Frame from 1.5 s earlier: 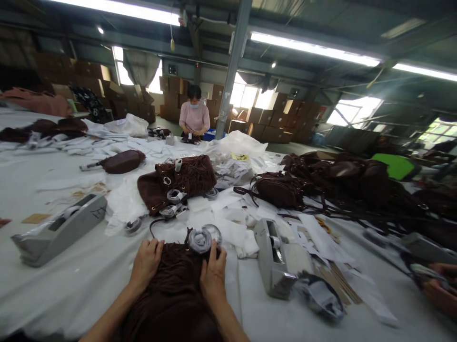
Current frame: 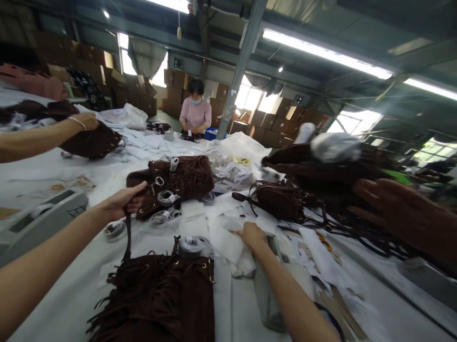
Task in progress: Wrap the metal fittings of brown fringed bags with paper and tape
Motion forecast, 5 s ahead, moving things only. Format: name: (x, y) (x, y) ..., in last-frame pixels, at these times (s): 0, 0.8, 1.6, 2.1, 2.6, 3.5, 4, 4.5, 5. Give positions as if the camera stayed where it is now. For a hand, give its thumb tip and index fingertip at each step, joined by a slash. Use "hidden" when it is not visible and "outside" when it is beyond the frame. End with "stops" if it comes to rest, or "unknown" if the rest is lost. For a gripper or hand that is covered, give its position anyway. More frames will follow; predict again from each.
brown fringed bag: (161, 299) (138, 310) (134, 331) outside outside (132, 337) outside outside (134, 331)
white paper sleeve: (237, 228) (228, 226) (184, 254) (199, 258) (187, 256) (192, 258) (197, 256) (195, 257) (187, 237)
left hand: (149, 184)/(148, 193) (180, 226)/(176, 233) (182, 272)/(177, 266) (179, 251)/(166, 270) (175, 256)/(164, 266) (173, 242)/(160, 248) (174, 260)/(162, 272) (174, 259)/(157, 271) (158, 247)/(168, 238)
right hand: (239, 228)/(243, 233) (238, 225)/(240, 223) (187, 252)/(188, 254) (181, 257)/(183, 254) (194, 249)/(184, 260) (197, 255)/(199, 254) (202, 253)/(201, 254) (194, 254)/(188, 253) (187, 236)/(176, 231)

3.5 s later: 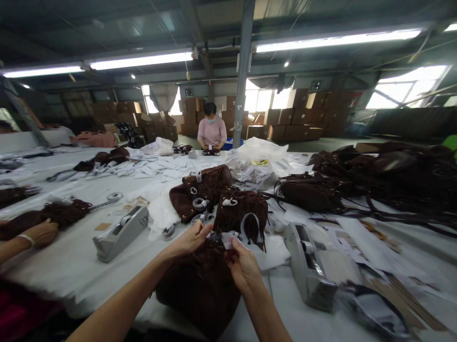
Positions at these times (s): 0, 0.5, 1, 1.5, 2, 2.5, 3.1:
brown fringed bag: (199, 287) (203, 286) (201, 287) (200, 278) (198, 274) (196, 275) (202, 252)
white paper sleeve: (228, 240) (231, 237) (230, 236) (222, 222) (223, 216) (216, 216) (196, 209)
left hand: (213, 227)/(205, 234) (216, 238)/(209, 247) (216, 237)/(206, 247) (204, 231)/(209, 225) (210, 227)/(210, 213) (210, 235)/(216, 220) (183, 226)/(185, 232)
right hand: (231, 237)/(234, 238) (235, 235)/(235, 237) (228, 232)/(225, 233) (222, 219)/(214, 219) (218, 216)/(211, 222) (210, 220)/(206, 227) (246, 200)/(245, 193)

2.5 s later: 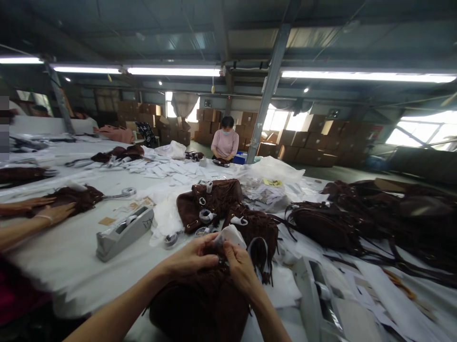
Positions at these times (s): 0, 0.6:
brown fringed bag: (200, 304) (203, 271)
white paper sleeve: (228, 237) (202, 222)
brown fringed bag with wrapped fittings: (253, 233) (244, 235)
left hand: (221, 259)/(228, 242) (186, 237)/(187, 245)
right hand: (221, 241)/(215, 247) (256, 222)/(255, 213)

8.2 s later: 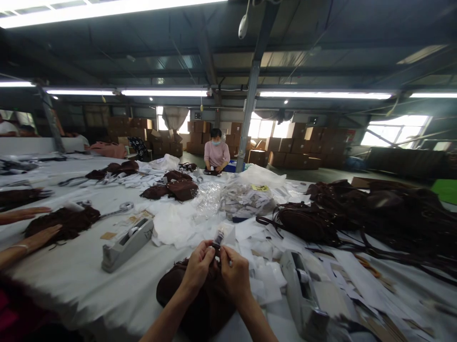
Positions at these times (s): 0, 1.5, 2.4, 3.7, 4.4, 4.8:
brown fringed bag: (196, 296) (197, 291) (201, 290) (208, 296) (212, 293) (211, 299)
white paper sleeve: (220, 237) (219, 234) (226, 240) (210, 235) (206, 233) (202, 243)
left hand: (216, 246)/(216, 243) (214, 251)/(214, 234) (205, 251)/(205, 247) (207, 243)/(205, 253) (209, 247)/(209, 245) (202, 256)/(203, 254)
right hand: (222, 248)/(217, 255) (220, 247)/(217, 253) (220, 245)/(220, 253) (208, 236)/(207, 246) (205, 237)/(206, 245) (201, 256)/(199, 261)

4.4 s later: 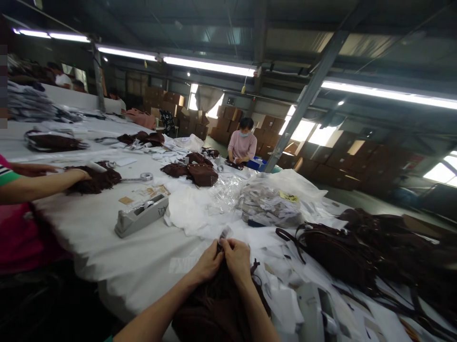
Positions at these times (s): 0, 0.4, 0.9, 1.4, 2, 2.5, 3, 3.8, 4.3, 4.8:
brown fringed bag: (218, 309) (214, 312) (218, 307) (225, 310) (225, 312) (233, 308) (234, 307) (218, 339) (217, 337) (219, 328)
white paper sleeve: (224, 236) (216, 243) (226, 251) (236, 251) (235, 254) (243, 244) (242, 261) (242, 267) (242, 253) (246, 257)
left hand: (224, 252)/(224, 249) (213, 258)/(213, 255) (213, 262)/(218, 266) (211, 263)/(211, 273) (207, 263)/(210, 262) (242, 244)/(240, 253) (239, 258)/(234, 263) (235, 268)/(225, 273) (237, 253)/(231, 261) (242, 257)/(231, 262)
right hand: (222, 240)/(221, 249) (212, 258)/(209, 262) (237, 235)/(232, 238) (253, 236)/(250, 237) (251, 245)/(248, 246) (256, 249)/(255, 242) (252, 260)/(252, 257) (263, 274)/(255, 261) (247, 252)/(245, 248) (245, 257)/(247, 255)

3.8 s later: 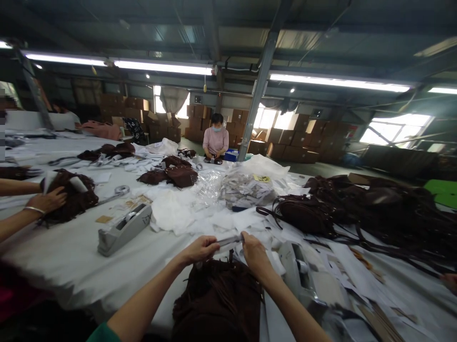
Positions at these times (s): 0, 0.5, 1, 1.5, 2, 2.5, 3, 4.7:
brown fringed bag: (218, 302) (217, 302) (218, 295) (223, 296) (224, 297) (226, 294) (231, 297) (243, 291)
white paper sleeve: (228, 241) (227, 231) (231, 233) (229, 236) (228, 237) (225, 232) (228, 232) (244, 231)
left hand: (222, 243)/(215, 251) (223, 232)/(219, 240) (227, 234)/(220, 242) (229, 231)/(226, 242) (230, 234)/(228, 238) (227, 225)/(223, 230) (229, 227)/(225, 233) (239, 235)/(239, 229)
right hand: (246, 242)/(238, 235) (231, 229)/(229, 227) (230, 234)/(232, 232) (229, 233)/(227, 237) (228, 235)/(232, 237) (225, 234)/(225, 237) (228, 233)/(226, 239) (248, 229)/(243, 238)

